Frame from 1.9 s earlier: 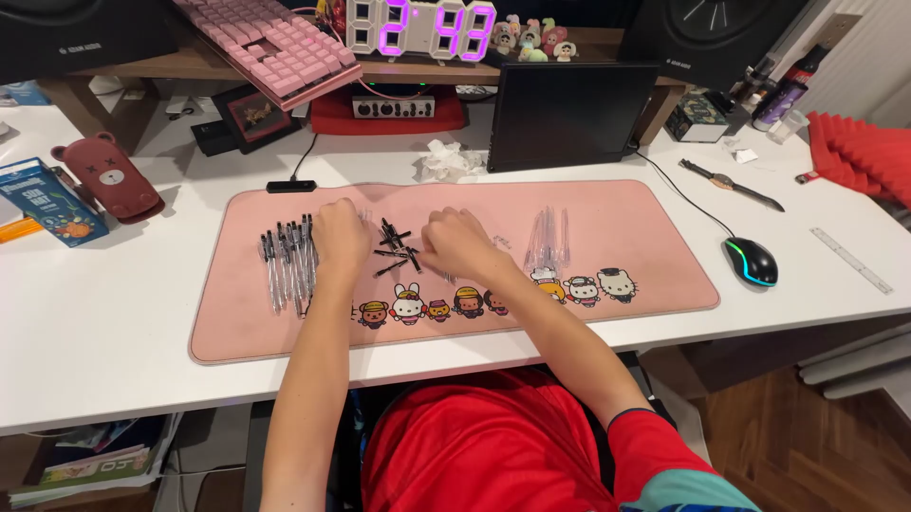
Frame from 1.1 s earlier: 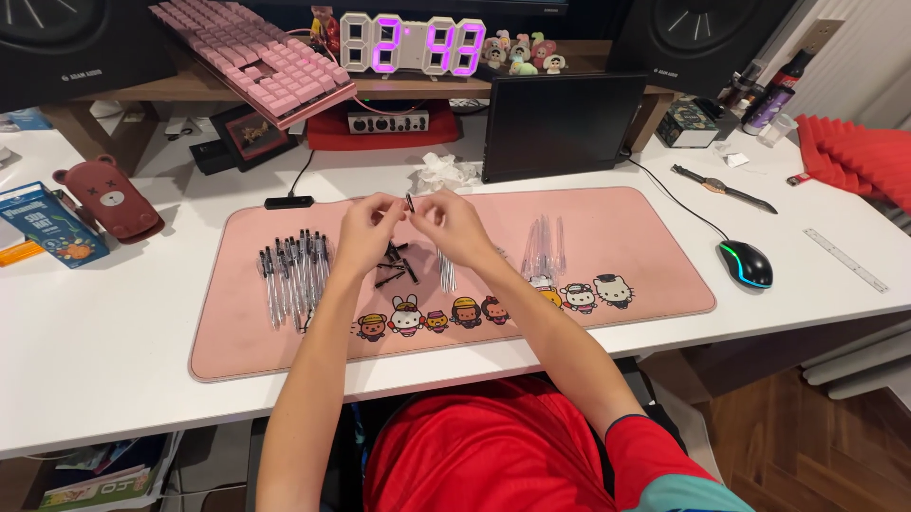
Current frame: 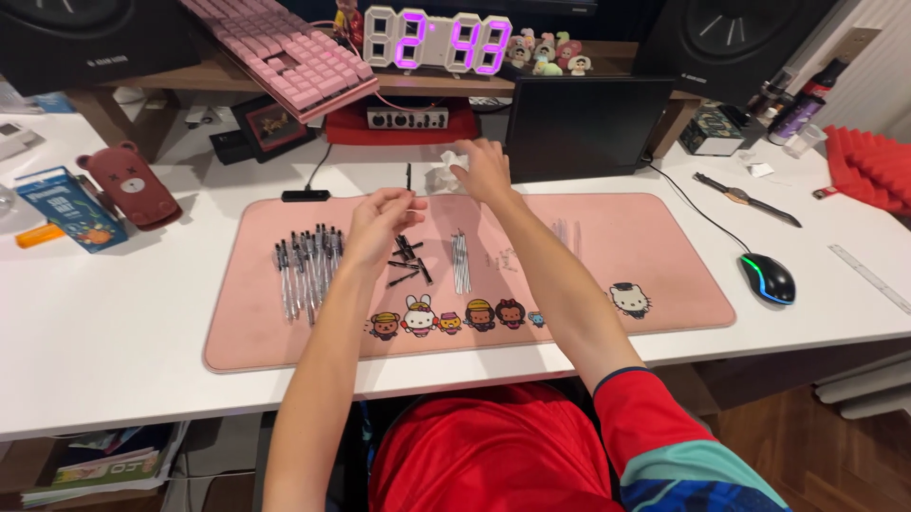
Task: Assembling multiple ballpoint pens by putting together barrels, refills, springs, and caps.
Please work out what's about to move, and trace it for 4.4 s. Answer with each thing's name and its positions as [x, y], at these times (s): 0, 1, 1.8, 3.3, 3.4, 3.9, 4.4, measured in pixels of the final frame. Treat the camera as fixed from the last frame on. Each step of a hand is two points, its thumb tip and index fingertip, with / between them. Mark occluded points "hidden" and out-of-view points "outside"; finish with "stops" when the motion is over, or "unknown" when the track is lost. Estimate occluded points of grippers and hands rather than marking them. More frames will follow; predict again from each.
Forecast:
black pen cap: [408, 176] [428, 182] [454, 192] [410, 188] [419, 200] [436, 201] [451, 202]
white tissue: [451, 169] [445, 188] [443, 204] [459, 204] [458, 204] [453, 224] [457, 213]
left hand: [409, 193]/[412, 192] [427, 204]/[423, 198] [445, 216]/[449, 214] [395, 178]/[400, 178] [410, 188]/[414, 185] [450, 220]/[421, 214] [437, 217]/[445, 223]
right hand: [454, 169]/[453, 144] [460, 176]/[459, 156] [449, 209]/[447, 206] [473, 202]/[465, 196] [472, 201]/[463, 194] [453, 215]/[444, 201] [465, 203]/[457, 189]

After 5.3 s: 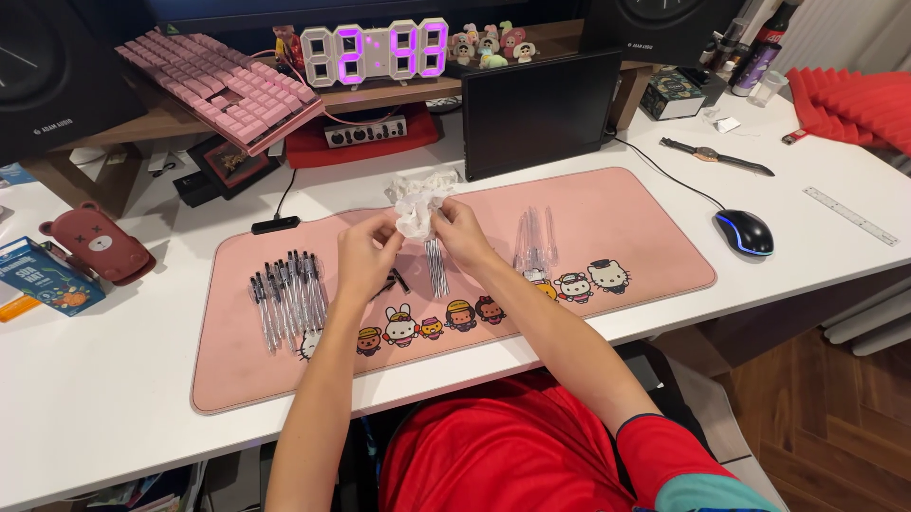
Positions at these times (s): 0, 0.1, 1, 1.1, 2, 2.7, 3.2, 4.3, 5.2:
black pen cap: hidden hidden [361, 187] [363, 188] [429, 208] [434, 199] [438, 202] [419, 214] [413, 217]
clear pen with refill: hidden hidden hidden hidden [341, 284] [391, 235] [402, 249] [395, 257] [389, 263]
white tissue: [413, 218] [414, 216] [448, 186] [429, 176] [411, 178] stops
left hand: [402, 231]/[403, 235] [400, 232]/[401, 234] [355, 202]/[367, 213] [358, 204]/[371, 215] [345, 239]/[335, 243] [397, 232]/[401, 216] [413, 242]/[418, 229] [409, 234]/[413, 222] [407, 233]/[412, 224]
right hand: [419, 209]/[417, 207] [420, 206]/[416, 206] [461, 194]/[467, 180] [447, 188]/[467, 178] [439, 192]/[439, 182] [444, 182]/[442, 178] [444, 181]/[446, 180] [428, 195]/[421, 195] [422, 203]/[415, 203]

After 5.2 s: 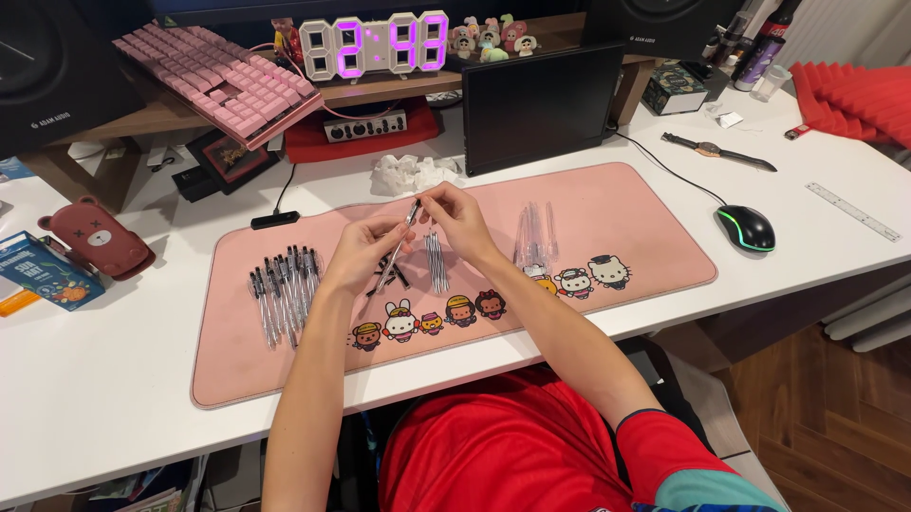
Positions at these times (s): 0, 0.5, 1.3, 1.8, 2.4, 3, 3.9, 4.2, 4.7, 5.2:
black pen cap: [414, 212] [412, 202] [419, 192] [421, 191] [426, 188] [422, 191] [448, 188] [440, 198] [410, 204] [380, 223]
clear pen with refill: [390, 257] [397, 249] [408, 239] [409, 238] [410, 231] [408, 234] [414, 206] [400, 204] [400, 240] [412, 200]
left hand: [408, 227]/[413, 219] [412, 221]/[419, 213] [411, 227]/[422, 223] [414, 229]/[422, 224] [410, 223]/[420, 217] [411, 224]/[419, 219] [328, 190]/[408, 199] [393, 210]/[392, 198] [404, 213]/[417, 225] [360, 195]/[398, 203]
right hand: [423, 198]/[415, 197] [412, 206]/[410, 184] [409, 216]/[422, 179] [411, 210]/[420, 177] [418, 200]/[424, 169] [415, 205]/[421, 176] [437, 188]/[449, 164] [420, 196]/[429, 191] [418, 197]/[406, 197] [434, 184]/[432, 188]

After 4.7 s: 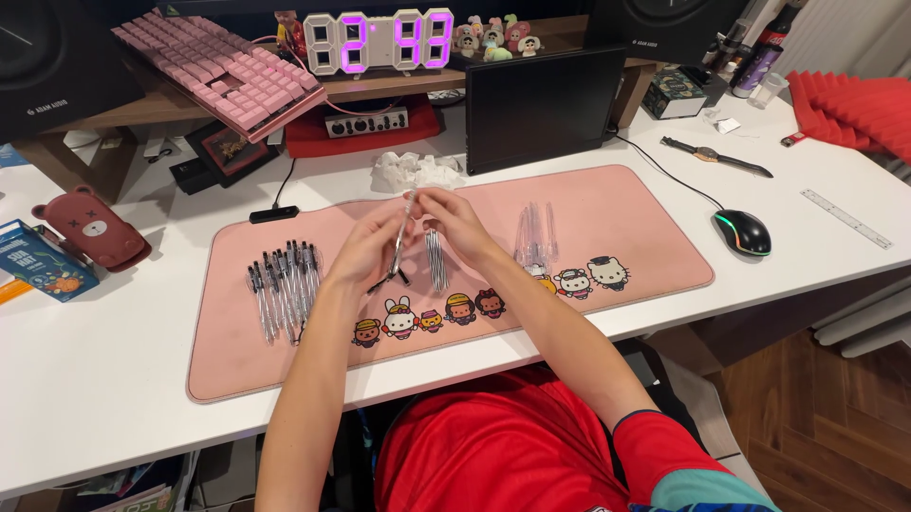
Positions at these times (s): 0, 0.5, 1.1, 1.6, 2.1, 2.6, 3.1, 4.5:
black pen cap: [411, 202] [381, 221] [343, 170] [290, 233] hidden hidden hidden hidden
clear pen with refill: [401, 238] [413, 198] [369, 210] [290, 265] hidden hidden hidden hidden
white tissue: [417, 171] [417, 171] [417, 171] [417, 171] [417, 171] [417, 171] [417, 171] [438, 151]
empty clear pen barrel: hidden hidden hidden hidden hidden [555, 237] [443, 153] [346, 168]
left hand: [406, 210]/[418, 222] [362, 191]/[399, 201] [352, 184]/[359, 180] [290, 249]/[279, 237] [298, 258]/[277, 260] [359, 226]/[350, 225] [430, 206]/[444, 206] [357, 205]/[360, 202]
right hand: [420, 194]/[407, 194] [436, 182]/[434, 186] [379, 255]/[378, 251] [439, 248]/[435, 243] [535, 212]/[538, 207] [556, 235]/[572, 234] [437, 180]/[434, 181] [444, 158]/[453, 136]

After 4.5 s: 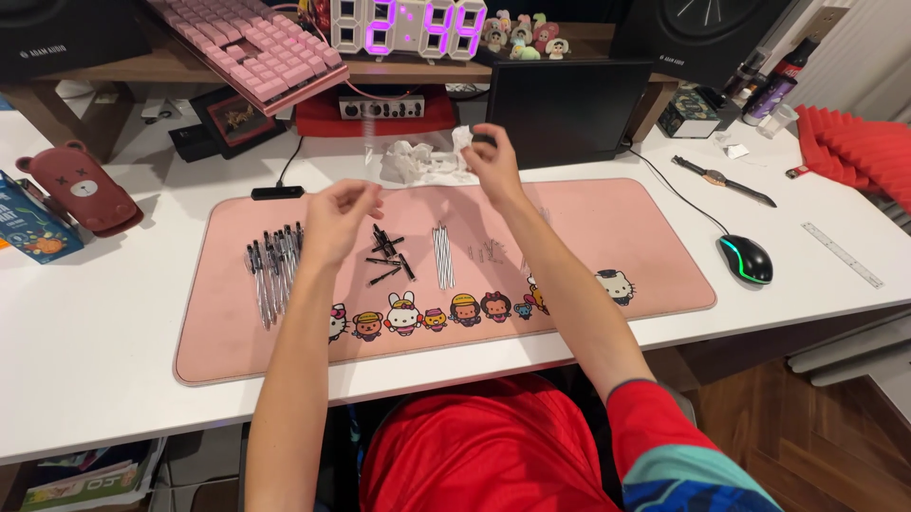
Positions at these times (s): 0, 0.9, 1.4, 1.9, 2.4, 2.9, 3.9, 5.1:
white tissue: [460, 142] [430, 195] [433, 198] [438, 198] [448, 194] [468, 183] [438, 197] [437, 200]
empty clear pen barrel: [370, 149] [447, 178] [452, 180] [452, 182] [447, 191] [443, 201] [451, 184] [410, 211]
left hand: [378, 189]/[380, 186] [428, 213]/[423, 208] [420, 207]/[427, 216] [431, 214]/[421, 208] [427, 215]/[420, 210] [433, 219]/[427, 213] [433, 215]/[425, 212] [435, 208]/[425, 192]
right hand: [464, 151]/[475, 129] [427, 201]/[425, 192] [432, 197]/[430, 191] [432, 191]/[429, 190] [443, 184]/[437, 183] [461, 174]/[456, 174] [433, 195]/[428, 192] [440, 187]/[430, 188]

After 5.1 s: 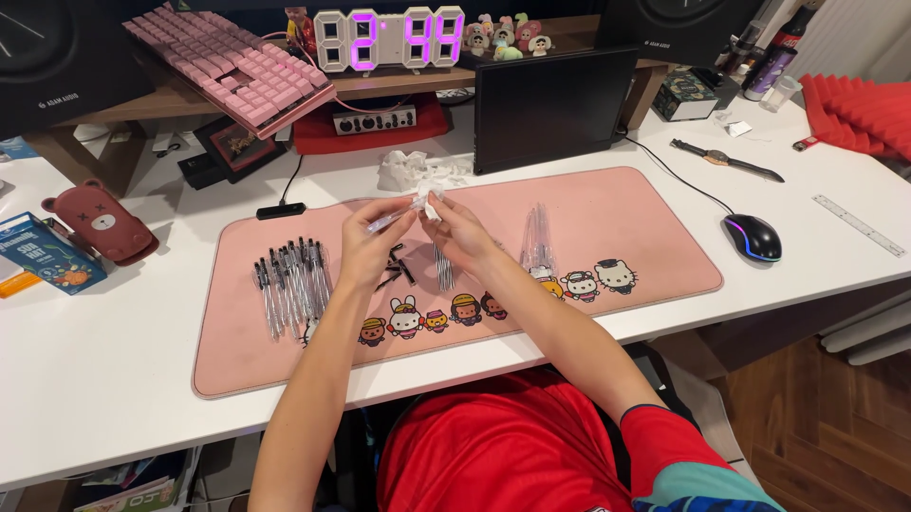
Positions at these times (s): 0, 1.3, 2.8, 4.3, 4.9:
white tissue: [426, 203] [439, 188] [440, 194] [446, 185] [452, 181]
empty clear pen barrel: [397, 216] [428, 201] stops
left hand: [421, 211]/[411, 197] [420, 220]/[424, 217] [422, 222]/[417, 216] stops
right hand: [428, 190]/[420, 193] [437, 181]/[431, 179] [430, 186]/[426, 180] [439, 179]/[433, 176] [445, 178]/[439, 178]

